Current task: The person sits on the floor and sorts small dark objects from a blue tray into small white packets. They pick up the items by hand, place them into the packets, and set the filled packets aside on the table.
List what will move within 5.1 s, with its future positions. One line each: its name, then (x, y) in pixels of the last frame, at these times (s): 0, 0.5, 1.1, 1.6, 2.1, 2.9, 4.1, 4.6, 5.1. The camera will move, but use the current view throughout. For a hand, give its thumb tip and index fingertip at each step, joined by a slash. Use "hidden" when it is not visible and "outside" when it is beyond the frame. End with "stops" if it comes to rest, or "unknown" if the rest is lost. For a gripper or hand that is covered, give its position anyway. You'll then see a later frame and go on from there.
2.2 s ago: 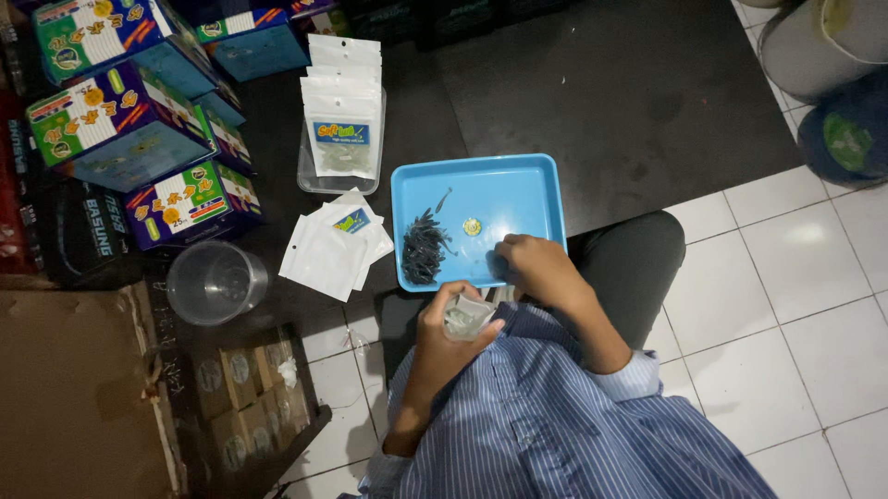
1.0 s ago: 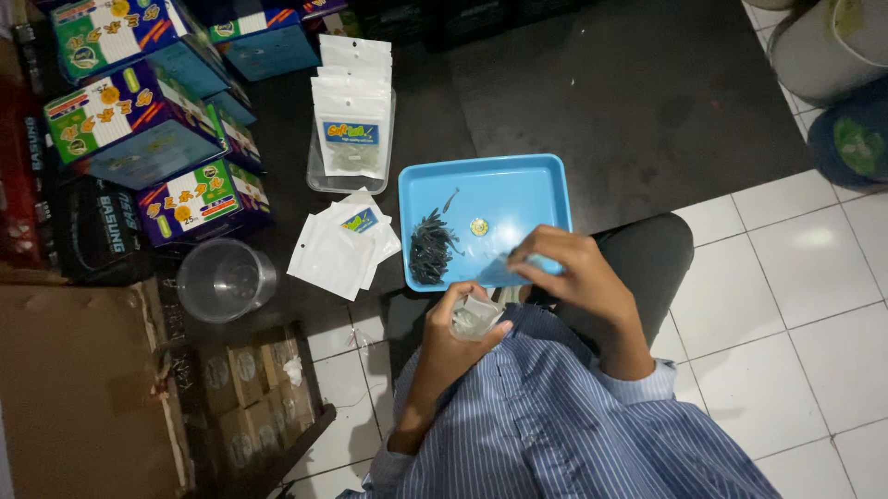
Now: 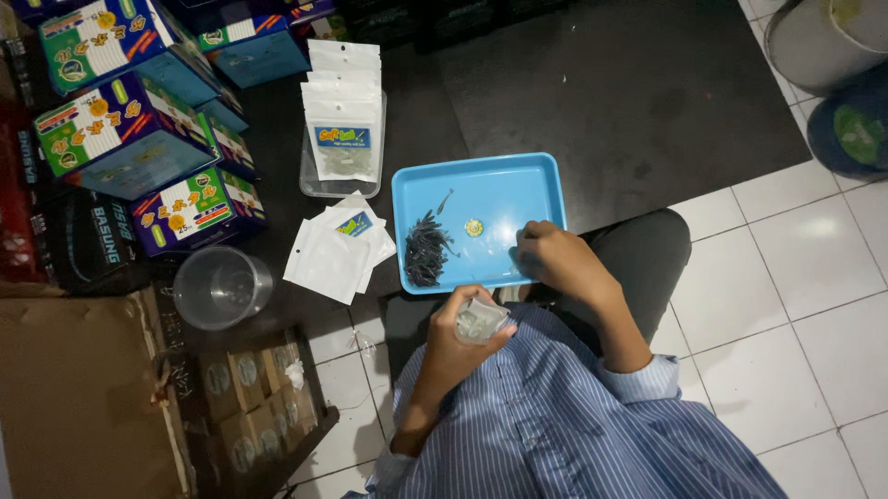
left hand: (516, 331)/(491, 302) (512, 330)/(487, 301) (517, 330)/(491, 296) (511, 324)/(487, 299) (506, 326)/(479, 300) (514, 326)/(490, 295) (514, 324)/(489, 299) (515, 319)/(491, 292) (500, 318)/(474, 291)
right hand: (529, 271)/(521, 247) (518, 258)/(513, 245) (503, 289)/(500, 281) (517, 271)/(511, 263) (525, 249)/(521, 245) (492, 321)/(484, 321) (531, 268)/(524, 263) (498, 314)/(489, 316) (494, 298)/(483, 281)

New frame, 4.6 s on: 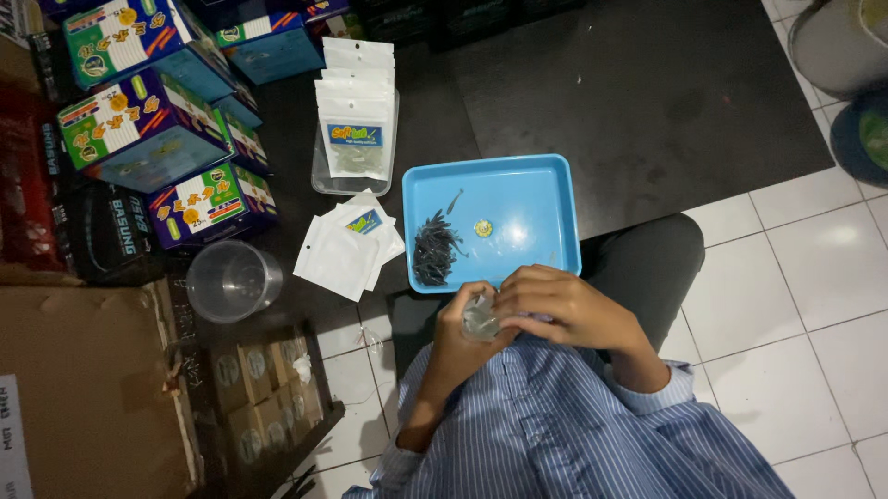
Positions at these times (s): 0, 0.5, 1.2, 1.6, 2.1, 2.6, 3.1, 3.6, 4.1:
right hand: (502, 320)/(493, 322) (500, 302)/(489, 284) (505, 293)/(502, 284) (486, 320)/(482, 314) (525, 296)/(520, 274) (523, 299)/(520, 282) (524, 274)/(525, 274) (518, 297)/(510, 292) (559, 294)/(550, 282)

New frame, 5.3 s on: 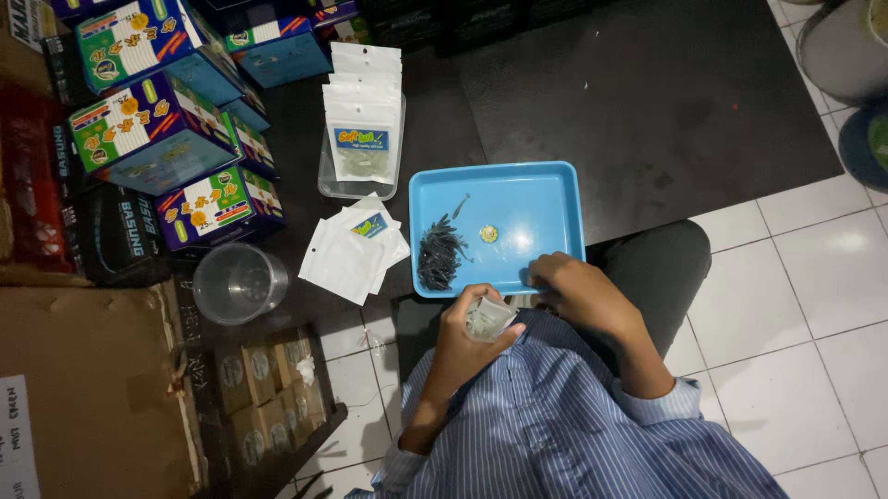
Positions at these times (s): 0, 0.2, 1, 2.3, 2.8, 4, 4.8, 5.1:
white zip packet of pale lures: (488, 319) (489, 319) (489, 321) (498, 368) (450, 319) (498, 284) (488, 301) (476, 314)
left hand: (524, 328)/(498, 302) (523, 329)/(498, 302) (520, 331)/(497, 302) (537, 382)/(511, 322) (512, 338)/(437, 279) (501, 307)/(491, 280) (488, 297)/(482, 292) (501, 312)/(490, 298)
right hand: (541, 303)/(531, 282) (535, 304)/(531, 286) (541, 281)/(540, 284) (491, 351)/(488, 352) (500, 367)/(480, 315) (492, 300)/(504, 272) (497, 294)/(499, 285) (506, 283)/(505, 289)

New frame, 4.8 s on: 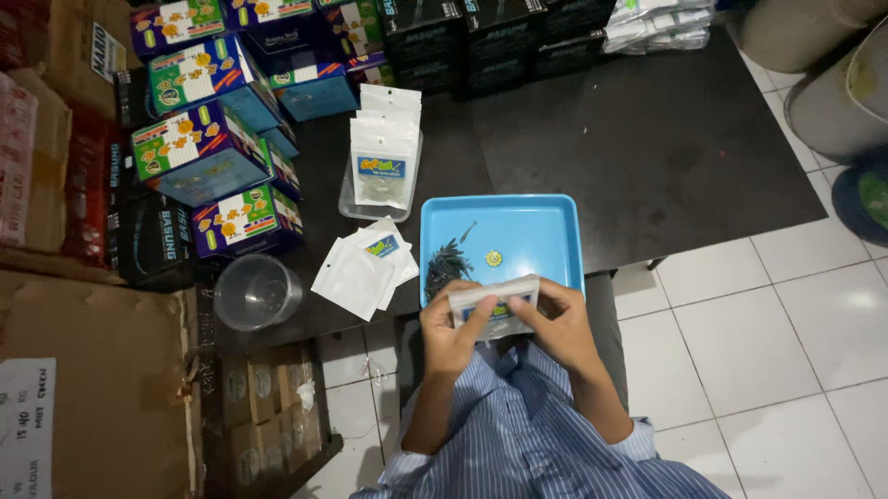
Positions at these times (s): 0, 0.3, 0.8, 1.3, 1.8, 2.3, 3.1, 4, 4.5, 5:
white zip packet of pale lures: (495, 306) (485, 314) (474, 318) (490, 316) (507, 306) (496, 325) (412, 258) (362, 168) (369, 171) (395, 193)
white zip packet with logo: (352, 279) (352, 279) (352, 279) (352, 279) (352, 279) (352, 279) (352, 279) (352, 279) (352, 279) (368, 266)
left hand: (496, 301)/(490, 297) (508, 312)/(498, 298) (499, 312)/(498, 307) (497, 311)/(501, 310) (485, 314)/(492, 316) (475, 331)/(483, 334) (406, 246)/(399, 243) (389, 224)/(379, 210) (387, 220)/(379, 216) (404, 281)/(350, 232)
right hand: (504, 301)/(506, 293) (513, 286)/(512, 293) (501, 302)/(504, 306) (519, 294)/(515, 297) (543, 278)/(536, 290) (489, 328)/(486, 332) (447, 259)/(441, 250) (383, 170)/(372, 165) (373, 194)/(374, 193) (451, 251)/(443, 246)

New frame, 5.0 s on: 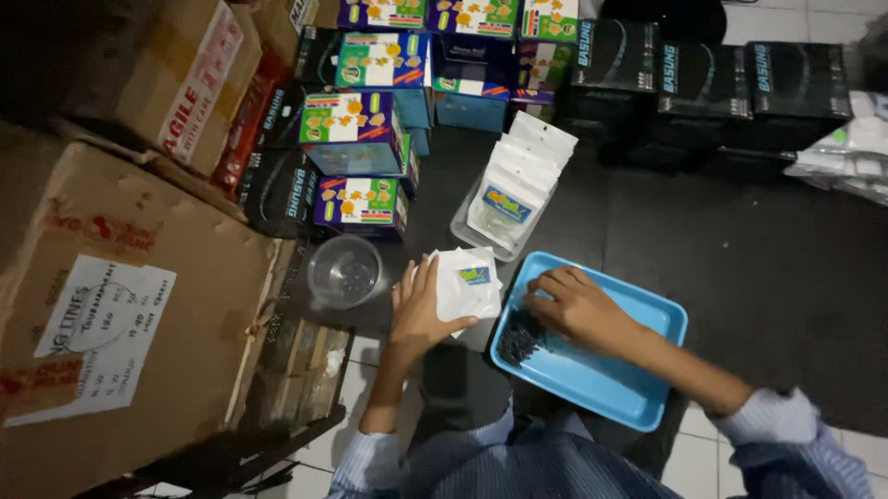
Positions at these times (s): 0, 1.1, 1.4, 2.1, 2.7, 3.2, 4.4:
white zip packet with logo: (441, 294) (539, 400) (560, 391) (573, 397) (549, 412) (578, 445) (525, 438)
left hand: (475, 322)/(435, 257) (514, 392)/(516, 381) (541, 408)/(528, 399) (563, 422)/(570, 416) (556, 431)/(542, 449) (596, 453)/(581, 381) (541, 466)/(540, 421)
right hand: (534, 311)/(529, 305) (581, 395)/(574, 403) (601, 391)/(594, 398) (580, 435)/(583, 443) (575, 419)/(574, 414) (571, 416)/(580, 413) (579, 483)/(549, 448)

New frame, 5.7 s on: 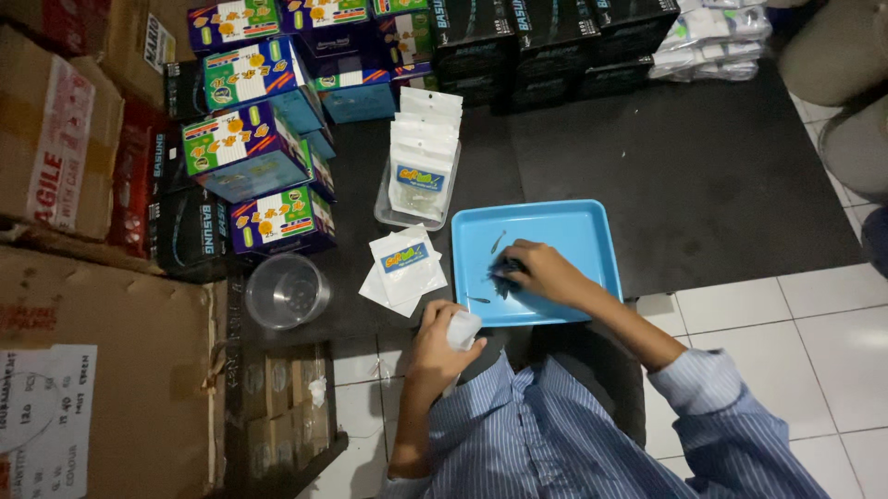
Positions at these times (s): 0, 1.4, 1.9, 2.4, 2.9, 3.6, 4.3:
white zip packet with logo: (462, 330) (465, 338) (456, 338) (491, 335) (490, 339) (490, 340) (496, 343)
pile of dark soft lures: (506, 273) (552, 272) stops
single dark soft lure: (479, 299) (479, 299) (487, 300) (504, 342) (488, 338) (486, 345) (492, 344)
left hand: (484, 345)/(465, 317) (492, 354)/(465, 318) (490, 346)/(460, 313) (508, 350)/(495, 309) (515, 352)/(493, 313) (516, 352)/(494, 314) (522, 355)/(503, 317)
right hand: (505, 276)/(501, 263) (537, 306)/(512, 288) (493, 301)/(490, 294) (511, 346)/(507, 348) (545, 299)/(543, 277) (536, 293)/(534, 285) (534, 300)/(530, 298)

